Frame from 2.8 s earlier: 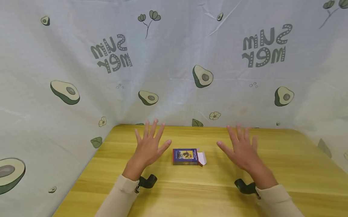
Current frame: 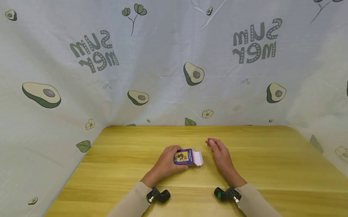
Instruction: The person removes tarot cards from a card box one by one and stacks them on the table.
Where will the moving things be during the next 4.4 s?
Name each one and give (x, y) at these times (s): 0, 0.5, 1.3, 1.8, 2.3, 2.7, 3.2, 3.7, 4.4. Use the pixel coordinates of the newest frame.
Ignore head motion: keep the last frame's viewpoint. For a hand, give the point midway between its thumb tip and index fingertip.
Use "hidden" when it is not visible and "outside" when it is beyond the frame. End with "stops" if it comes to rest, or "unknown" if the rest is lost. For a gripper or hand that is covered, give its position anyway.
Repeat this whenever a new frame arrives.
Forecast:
right hand: (216, 141) (210, 140) (202, 151) (200, 157) (200, 158) (200, 157) (200, 156) (201, 154) (207, 149)

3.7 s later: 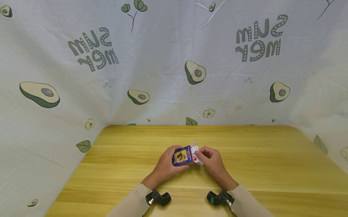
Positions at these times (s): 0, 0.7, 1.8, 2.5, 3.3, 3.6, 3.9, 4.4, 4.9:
purple tarot card box: (182, 156) (180, 156) (176, 154) stops
white tarot card with red figure: (195, 154) (196, 152) (209, 145) (214, 146) (214, 151) (213, 153) (213, 154) (212, 156) (213, 159)
left hand: (192, 158) (191, 157) (186, 155) stops
right hand: (203, 155) (209, 150) (226, 143) (229, 142) (228, 143) (227, 144) (227, 145) (224, 147) (222, 150)

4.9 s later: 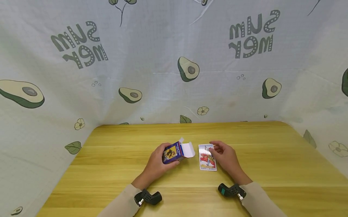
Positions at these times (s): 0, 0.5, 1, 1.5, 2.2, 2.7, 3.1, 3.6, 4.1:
white tarot card with red figure: (207, 157) (207, 160) (207, 161) (207, 161) (207, 165) stops
right hand: (217, 147) (216, 151) (215, 152) (215, 152) (212, 145) (200, 144) (194, 147) (191, 153) (191, 155)

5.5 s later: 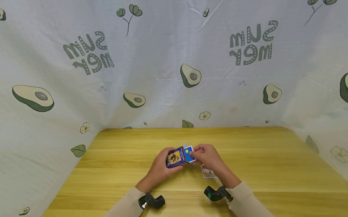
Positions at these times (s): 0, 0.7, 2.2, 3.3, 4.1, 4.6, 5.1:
blue tarot card with yellow field: (189, 154) (191, 152) (203, 150) (216, 154) (211, 160) (209, 160) (208, 161)
right hand: (198, 154) (205, 149) (221, 147) (228, 145) (221, 152) (220, 154) (220, 157)

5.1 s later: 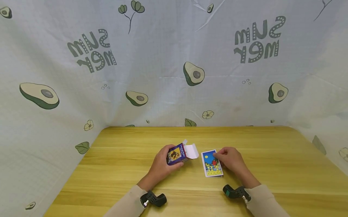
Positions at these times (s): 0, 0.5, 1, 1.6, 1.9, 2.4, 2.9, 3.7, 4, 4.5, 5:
right hand: (224, 157) (223, 158) (223, 160) (223, 160) (223, 159) (223, 154) (213, 150) (198, 155) stops

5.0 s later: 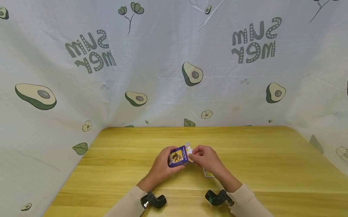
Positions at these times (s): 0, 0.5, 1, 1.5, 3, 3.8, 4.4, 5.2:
white tarot card with yellow stars: (190, 153) (191, 153) (192, 152) (194, 150) (202, 145) (206, 137) (213, 143) (215, 148)
right hand: (198, 157) (200, 155) (206, 151) (210, 148) (222, 140) (224, 138) stops

